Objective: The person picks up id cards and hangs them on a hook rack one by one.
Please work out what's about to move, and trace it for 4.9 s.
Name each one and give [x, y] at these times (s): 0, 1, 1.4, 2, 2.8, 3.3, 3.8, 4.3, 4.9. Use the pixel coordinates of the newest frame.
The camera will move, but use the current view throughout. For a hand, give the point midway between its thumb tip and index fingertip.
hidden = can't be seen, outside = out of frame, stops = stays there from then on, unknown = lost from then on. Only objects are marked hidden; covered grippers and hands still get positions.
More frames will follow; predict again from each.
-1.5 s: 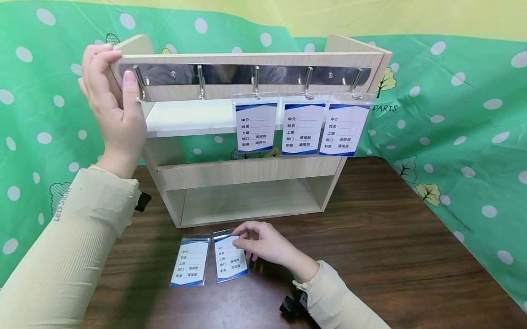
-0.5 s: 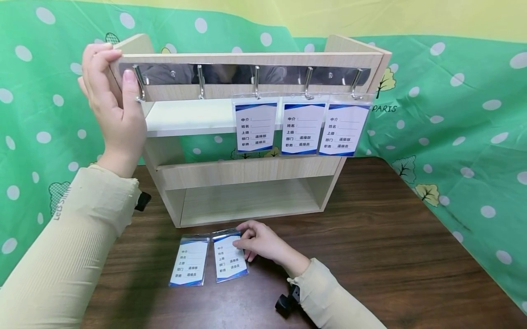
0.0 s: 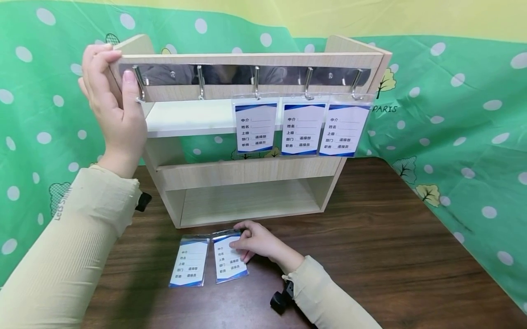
blue and white ID card in clear sleeve: [230, 258] [233, 264] [236, 270] [234, 269] [225, 262] [208, 256] [201, 247] [197, 243] [187, 257]
right hand: [238, 239] [237, 248] [242, 259] [242, 255] [230, 240] [217, 229] [211, 219] [207, 215] [196, 227]

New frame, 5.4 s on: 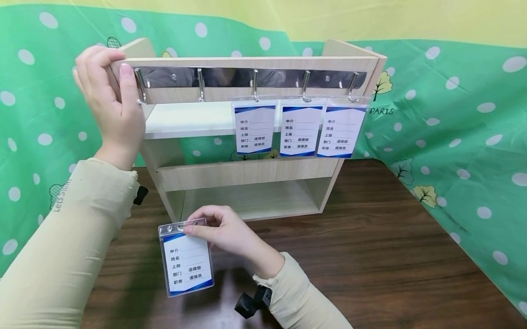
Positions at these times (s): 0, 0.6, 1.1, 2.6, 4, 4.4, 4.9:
blue and white ID card in clear sleeve: [186, 259] [186, 255] [189, 250] [230, 209] [217, 140] [204, 135] [207, 136]
right hand: [192, 230] [194, 226] [197, 221] [246, 185] [225, 105] [205, 97] [206, 97]

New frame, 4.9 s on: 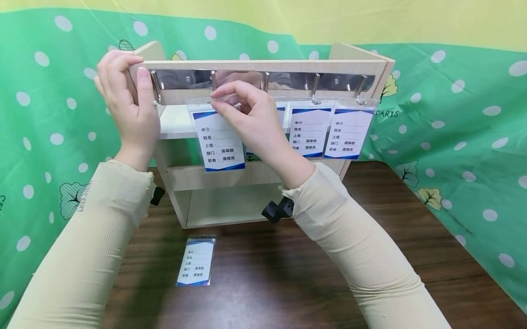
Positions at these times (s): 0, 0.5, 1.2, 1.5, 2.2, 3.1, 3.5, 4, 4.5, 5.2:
right hand: [220, 99] [221, 94] [224, 99] [238, 112] [246, 151] [239, 179] [239, 188] [239, 193] [236, 199] [230, 203]

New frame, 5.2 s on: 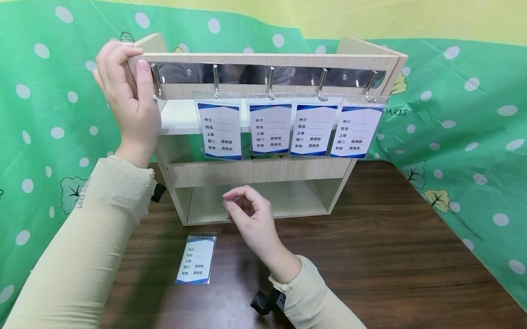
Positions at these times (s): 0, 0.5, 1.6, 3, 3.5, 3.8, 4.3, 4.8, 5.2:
blue and white ID card in clear sleeve: [196, 260] [196, 260] [196, 260] [198, 263] [203, 268] [205, 270] [206, 269] [205, 255] [207, 242]
right hand: [231, 201] [217, 216] [211, 243] [213, 254] [217, 256] [223, 258] [220, 255] [215, 238] [214, 224]

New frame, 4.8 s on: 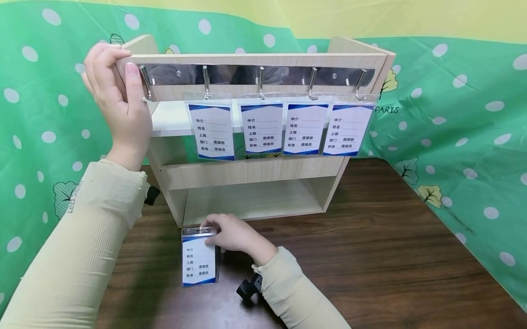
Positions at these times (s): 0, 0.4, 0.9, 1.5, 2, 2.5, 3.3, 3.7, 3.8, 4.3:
blue and white ID card in clear sleeve: [199, 257] [200, 244] [191, 236] [187, 238] [183, 239] [179, 241] [185, 225] [182, 216] [181, 213] [181, 201]
right hand: [210, 239] [209, 225] [202, 216] [200, 217] [196, 219] [194, 219] [198, 205] [196, 193] [197, 190] [195, 177]

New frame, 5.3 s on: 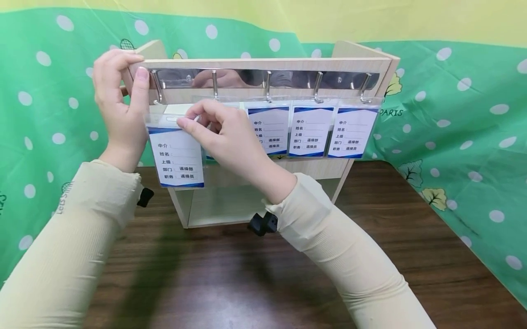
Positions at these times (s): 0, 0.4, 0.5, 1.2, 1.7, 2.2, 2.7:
blue and white ID card in clear sleeve: [176, 153] [169, 142] [166, 138] [162, 139] [163, 140] [164, 141] hidden
left hand: [147, 63] [134, 57] [134, 56] [144, 66] stops
right hand: [189, 124] [176, 108] [170, 104] [165, 100] [165, 99] [169, 98] unknown

